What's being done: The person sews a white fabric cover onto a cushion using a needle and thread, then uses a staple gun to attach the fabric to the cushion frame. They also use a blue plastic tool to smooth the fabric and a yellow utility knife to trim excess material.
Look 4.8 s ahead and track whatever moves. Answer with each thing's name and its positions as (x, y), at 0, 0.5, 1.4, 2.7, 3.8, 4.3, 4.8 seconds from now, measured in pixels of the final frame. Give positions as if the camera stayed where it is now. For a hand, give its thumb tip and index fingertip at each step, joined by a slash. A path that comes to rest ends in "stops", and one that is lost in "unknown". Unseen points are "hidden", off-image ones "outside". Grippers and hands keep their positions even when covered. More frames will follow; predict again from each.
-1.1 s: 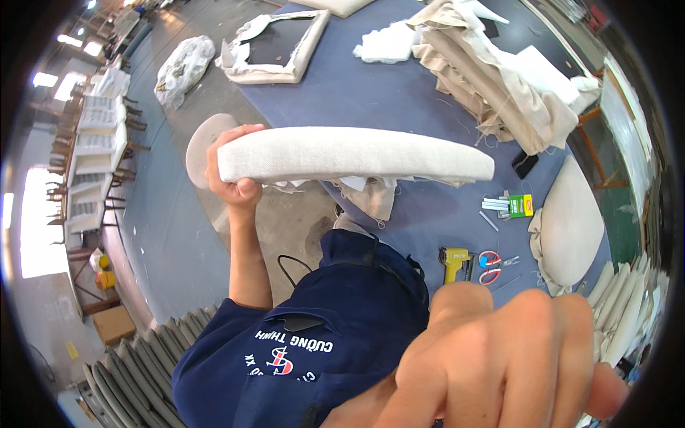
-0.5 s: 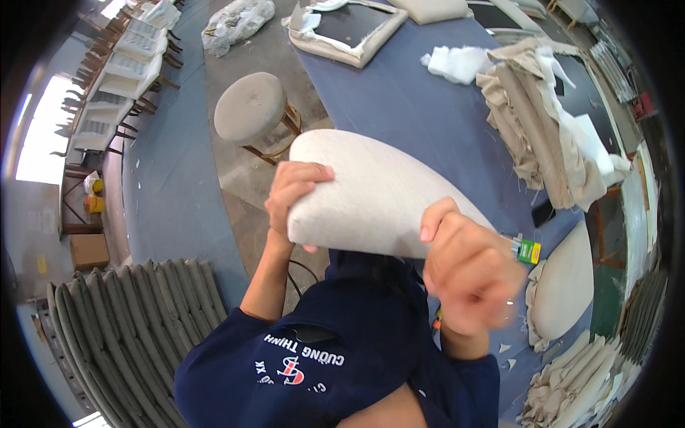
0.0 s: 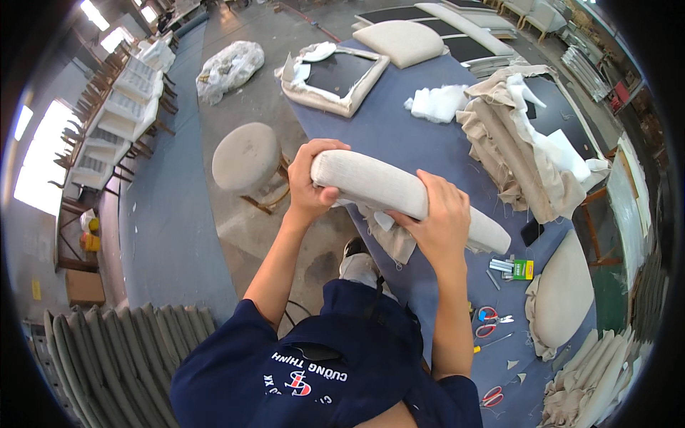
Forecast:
white fabric-covered seat cushion: (401, 198) (397, 145) (381, 188) (403, 216) (405, 217) (399, 218) (399, 220)
left hand: (340, 194)/(335, 146) (327, 130)/(322, 112) (383, 253)/(392, 243) (377, 156)/(368, 161) (414, 191)/(427, 177) (448, 228)/(445, 209) (450, 219)/(446, 207)
right hand: (395, 214)/(421, 175) (385, 151)/(409, 115) (477, 229)/(482, 217) (447, 257)/(451, 269) (431, 271)/(432, 277) stops

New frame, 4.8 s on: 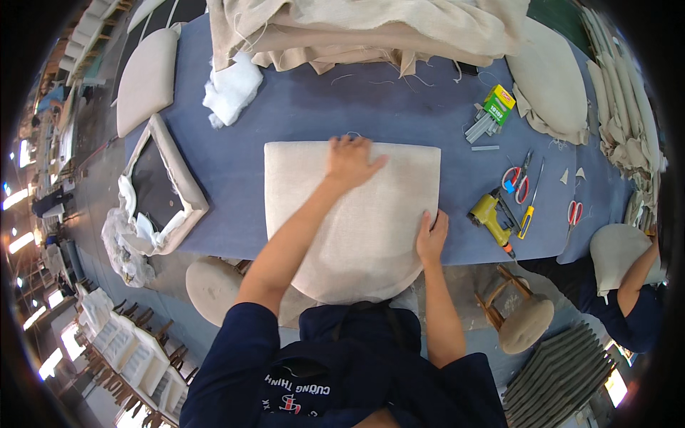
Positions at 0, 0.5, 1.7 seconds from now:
left hand: (386, 157)/(367, 144) (425, 171)/(401, 152) (272, 218)/(272, 215)

